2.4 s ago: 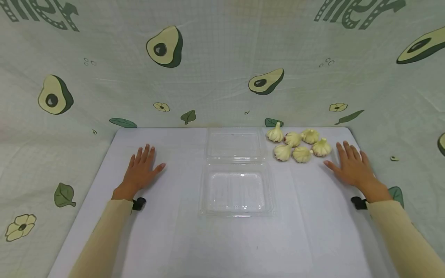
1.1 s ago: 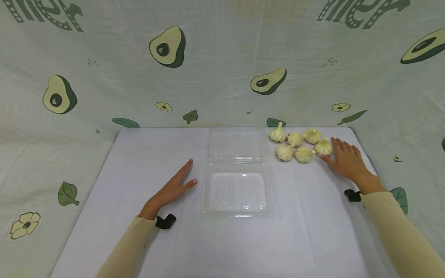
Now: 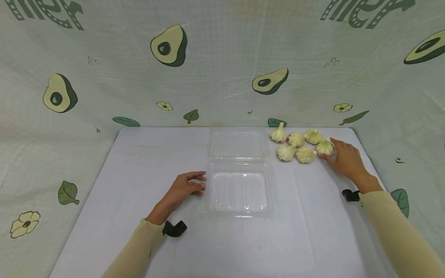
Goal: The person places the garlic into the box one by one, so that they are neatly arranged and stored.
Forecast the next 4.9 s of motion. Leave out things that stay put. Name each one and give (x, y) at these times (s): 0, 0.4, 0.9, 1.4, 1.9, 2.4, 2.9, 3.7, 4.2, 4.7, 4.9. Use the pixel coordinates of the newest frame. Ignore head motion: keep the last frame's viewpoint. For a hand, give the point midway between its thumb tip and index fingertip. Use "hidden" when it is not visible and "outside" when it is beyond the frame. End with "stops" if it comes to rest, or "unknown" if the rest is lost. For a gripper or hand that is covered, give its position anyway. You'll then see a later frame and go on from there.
white garlic bulb: (325, 148) (325, 148) (325, 150) (334, 149) (328, 150) (306, 156) (278, 165) (242, 177) (230, 178) (224, 180) (223, 180)
right hand: (331, 148) (330, 149) (331, 151) (340, 152) (333, 153) (310, 159) (279, 167) (242, 180) (230, 182) (226, 184) (225, 184)

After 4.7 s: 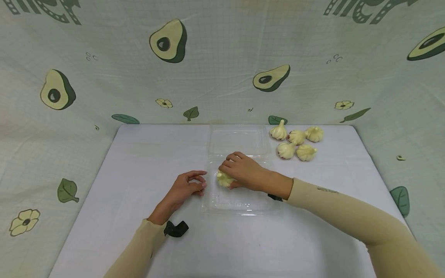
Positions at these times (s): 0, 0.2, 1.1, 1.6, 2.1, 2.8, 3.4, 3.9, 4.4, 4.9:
right hand: (227, 182) (225, 182) (226, 178) (260, 163) (302, 154) (314, 154) (311, 153) (312, 153) (316, 154) (317, 156)

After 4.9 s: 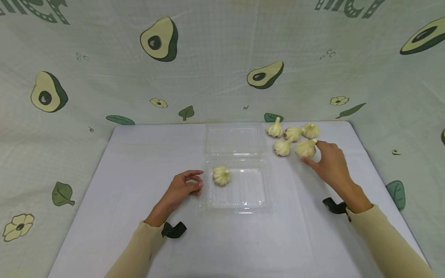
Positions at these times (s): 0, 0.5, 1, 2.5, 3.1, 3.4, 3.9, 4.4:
white garlic bulb: (306, 149) (290, 153) (272, 158) (244, 173) (241, 177) stops
right hand: (313, 153) (296, 158) (276, 162) (246, 176) (245, 178) (247, 178) (263, 164) (293, 151)

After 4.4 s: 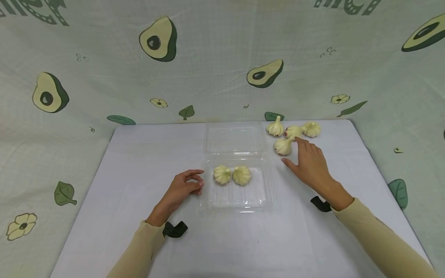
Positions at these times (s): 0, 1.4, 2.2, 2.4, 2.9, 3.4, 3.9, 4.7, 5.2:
white garlic bulb: (283, 146) (279, 146) (278, 147) (280, 149) (286, 146) (270, 158) (259, 169) (256, 172) (256, 172)
right hand: (293, 150) (285, 148) (283, 147) (285, 149) (289, 149) (273, 161) (262, 172) (259, 174) (259, 175)

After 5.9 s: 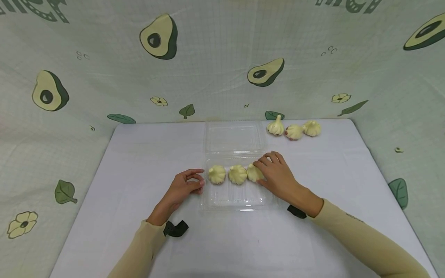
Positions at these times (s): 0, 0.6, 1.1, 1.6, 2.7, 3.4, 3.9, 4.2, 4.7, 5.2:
right hand: (258, 176) (262, 172) (289, 156) (306, 149) (320, 129) (317, 127) (315, 128) (316, 128) (320, 130) (320, 137)

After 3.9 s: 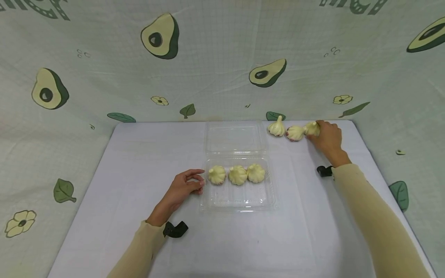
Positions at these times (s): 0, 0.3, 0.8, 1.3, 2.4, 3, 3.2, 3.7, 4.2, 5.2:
white garlic bulb: (312, 129) (312, 130) (315, 131) (315, 137) (260, 173) (233, 188) (227, 191) (221, 195) (217, 197) (215, 199)
right hand: (317, 129) (317, 129) (321, 131) (321, 138) (264, 175) (235, 193) (231, 195) (223, 198) stops

